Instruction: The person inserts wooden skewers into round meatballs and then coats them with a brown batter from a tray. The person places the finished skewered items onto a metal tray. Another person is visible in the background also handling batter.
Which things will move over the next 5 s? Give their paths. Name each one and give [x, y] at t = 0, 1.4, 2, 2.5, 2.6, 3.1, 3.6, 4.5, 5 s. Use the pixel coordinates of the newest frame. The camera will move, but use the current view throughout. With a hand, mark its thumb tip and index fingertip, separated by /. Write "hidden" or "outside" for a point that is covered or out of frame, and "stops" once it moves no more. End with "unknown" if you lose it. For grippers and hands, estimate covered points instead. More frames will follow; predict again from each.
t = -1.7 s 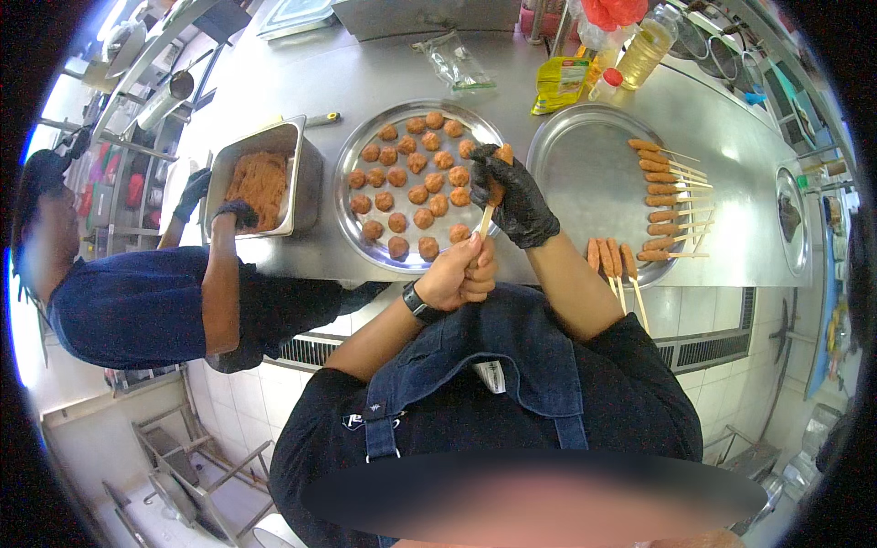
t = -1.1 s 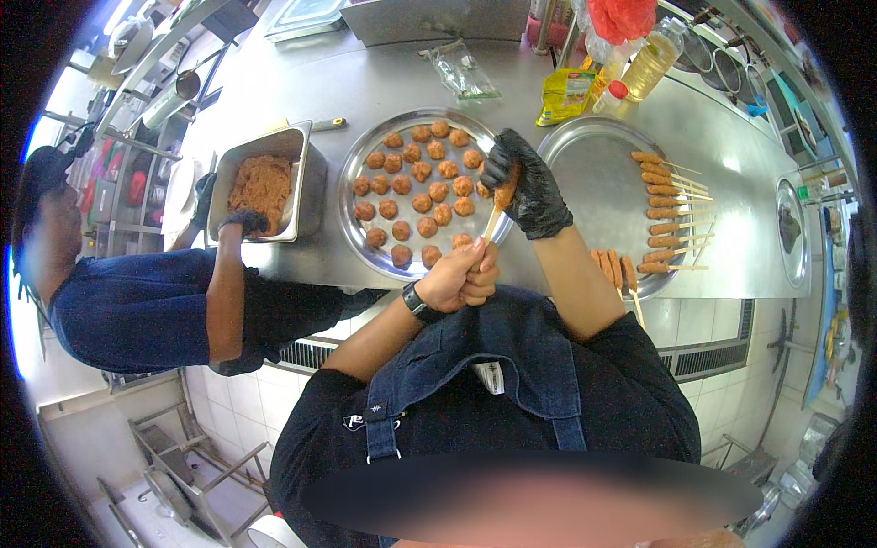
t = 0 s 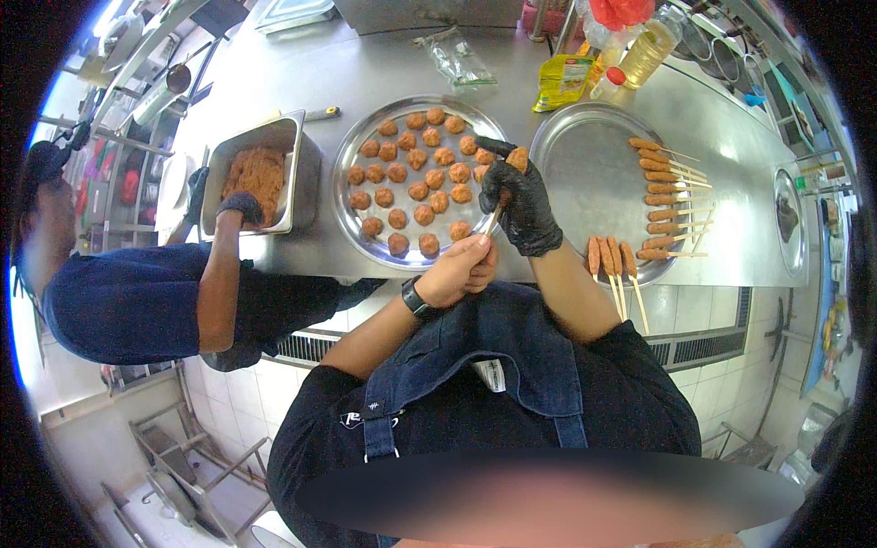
wooden skewer coated with meat: [500, 205] [486, 204] [479, 190] [486, 198] [485, 201] [482, 201] [483, 205] [482, 199] [485, 191]
right hand: [493, 162]/[480, 145] [478, 170]/[464, 149] [470, 172]/[459, 155] [492, 141]/[480, 132] [490, 147]/[480, 132] [478, 178]/[477, 157] [485, 178]/[480, 171] [482, 183]/[471, 173] [509, 152]/[479, 161]

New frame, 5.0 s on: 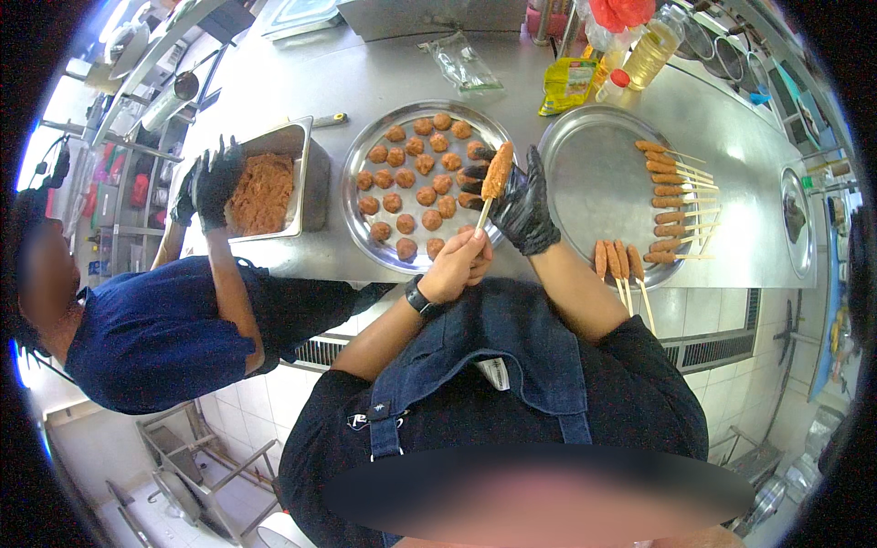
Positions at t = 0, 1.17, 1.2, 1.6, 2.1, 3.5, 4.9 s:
wooden skewer coated with meat: [491, 196] [479, 200] [477, 200] [473, 190] [468, 191] [470, 189] [488, 203]
left hand: [479, 231]/[484, 255] [471, 231]/[482, 258] [472, 231]/[483, 256] [469, 225]/[477, 248] [461, 224]/[469, 254] [467, 226]/[486, 248] [478, 234]/[498, 243]
right hand: [515, 157]/[485, 167] [477, 188]/[467, 169] [477, 186]/[468, 166] [459, 195]/[459, 176] [479, 178]/[461, 170] [476, 183]/[456, 172] [532, 143]/[475, 140]

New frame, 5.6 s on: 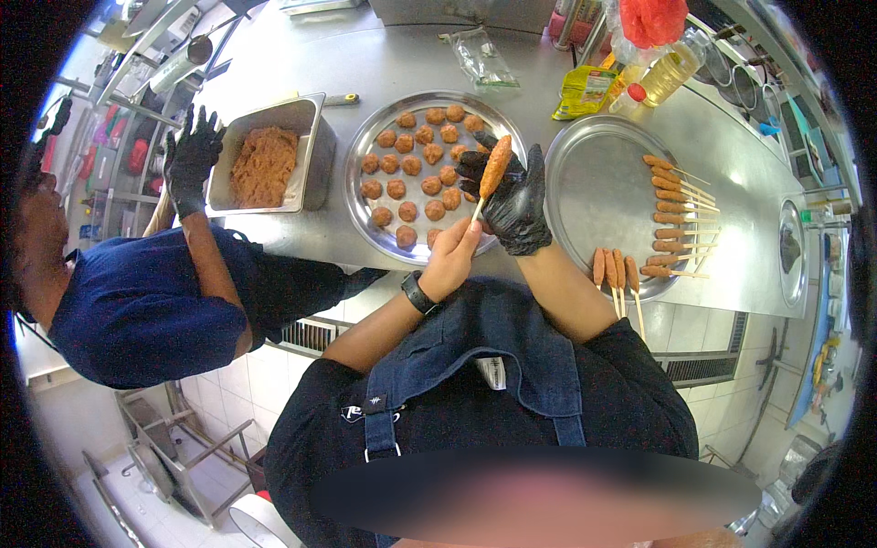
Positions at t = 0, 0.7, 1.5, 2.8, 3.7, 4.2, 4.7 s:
wooden skewer coated with meat: [485, 193] [476, 185] [474, 180] [504, 196] stops
right hand: [531, 148]/[484, 138] [467, 191]/[457, 182] [471, 177]/[462, 171] [555, 139]/[500, 129] [565, 147]/[508, 133] [568, 148]/[508, 131] [567, 145]/[517, 129]

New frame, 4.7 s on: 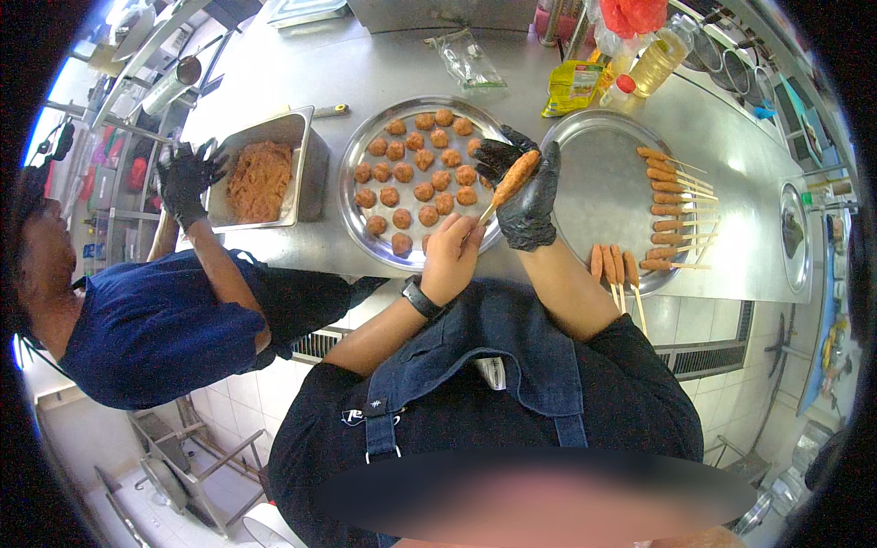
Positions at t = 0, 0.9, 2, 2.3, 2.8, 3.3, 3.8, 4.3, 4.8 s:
wooden skewer coated with meat: [499, 199] [479, 198] [485, 198] [489, 190] [491, 195] [485, 201] [485, 208] stops
left hand: [476, 229]/[478, 223] [472, 235]/[474, 228] [473, 232]/[496, 231] [476, 225]/[498, 229] [474, 228]/[495, 228] [475, 234]/[490, 238] [475, 239]/[490, 249] [473, 238]/[489, 247] [471, 237]/[489, 255]
right hand: [554, 143]/[503, 130] [546, 148]/[491, 139] [501, 134]/[479, 128] [511, 121]/[487, 115] [543, 124]/[483, 117] [539, 141]/[484, 135] [532, 147]/[481, 146] [526, 147]/[480, 145] [509, 143]/[484, 136]

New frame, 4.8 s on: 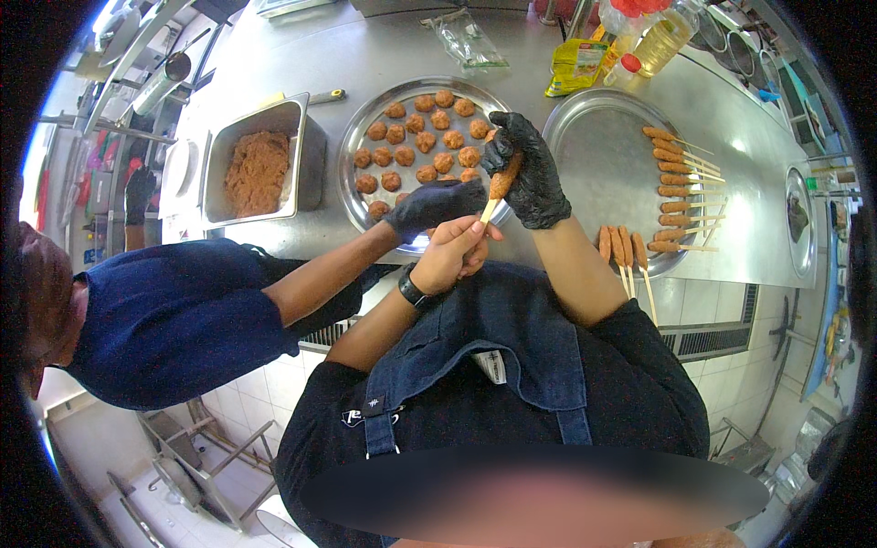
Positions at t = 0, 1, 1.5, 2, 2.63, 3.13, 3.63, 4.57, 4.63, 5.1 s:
wooden skewer coated with meat: [497, 193] [503, 187] [539, 215] [584, 260] [590, 251] stops
left hand: [477, 220]/[496, 238] [487, 221]/[488, 221] [528, 236]/[532, 234] [581, 275]/[580, 276] [529, 252]/[535, 239] [487, 207]/[495, 191] [531, 257]/[546, 231] [522, 217]/[531, 212] [521, 202]/[531, 197] [450, 178]/[458, 187]
right hand: [515, 122]/[488, 116] [561, 136]/[497, 118] [646, 183]/[625, 162] [710, 297]/[707, 279] [696, 247]/[699, 251] [700, 273]/[706, 274] [699, 272]/[705, 274] [717, 261]/[716, 257] [708, 250]/[706, 245] [532, 250]/[526, 237]

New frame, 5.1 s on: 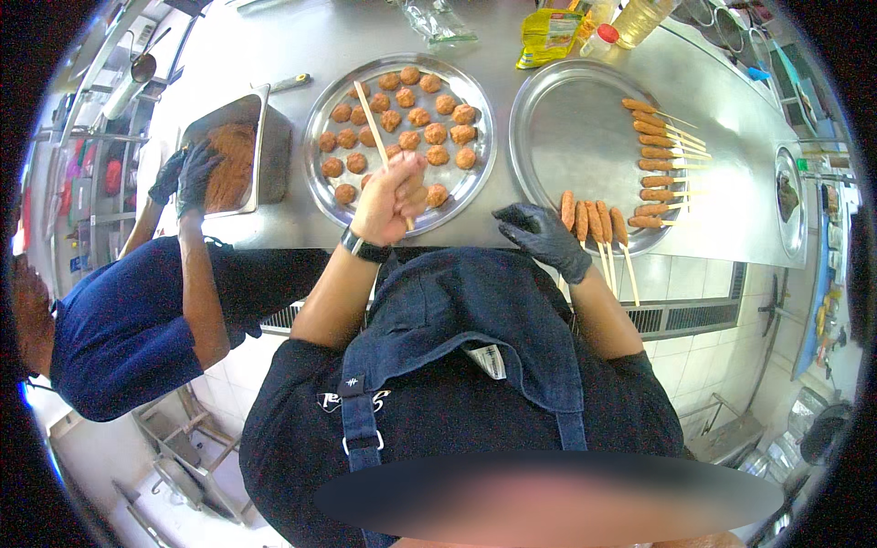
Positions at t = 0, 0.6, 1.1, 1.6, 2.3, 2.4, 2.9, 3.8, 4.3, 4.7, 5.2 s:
flat wooden skewer: [384, 155] [402, 194] [428, 186] [402, 182] [437, 202] [451, 182] [454, 190] [432, 181] [427, 189] [421, 198] [440, 191]
round meatball: [466, 158] [477, 150] [489, 142] [414, 146] [448, 162] [463, 135] [468, 144] [446, 138] [437, 147] [438, 160] [458, 151]
left hand: [409, 157]/[418, 166] [407, 215]/[423, 224] [421, 205]/[439, 223] [397, 203]/[409, 219] [427, 215]/[442, 234] [445, 205]/[460, 222] [437, 206]/[453, 249] [419, 200]/[434, 240] [422, 201]/[435, 234] [415, 213]/[420, 244] [427, 212]/[427, 247]
right hand: [502, 228]/[496, 215] [462, 166]/[457, 159] [489, 125]/[474, 120] [433, 117]/[397, 118] [452, 131]/[422, 123] [491, 115]/[461, 108] [496, 126]/[455, 105] [425, 127]/[420, 117] [436, 115]/[416, 103] [422, 124]/[413, 122] [482, 93]/[448, 101]

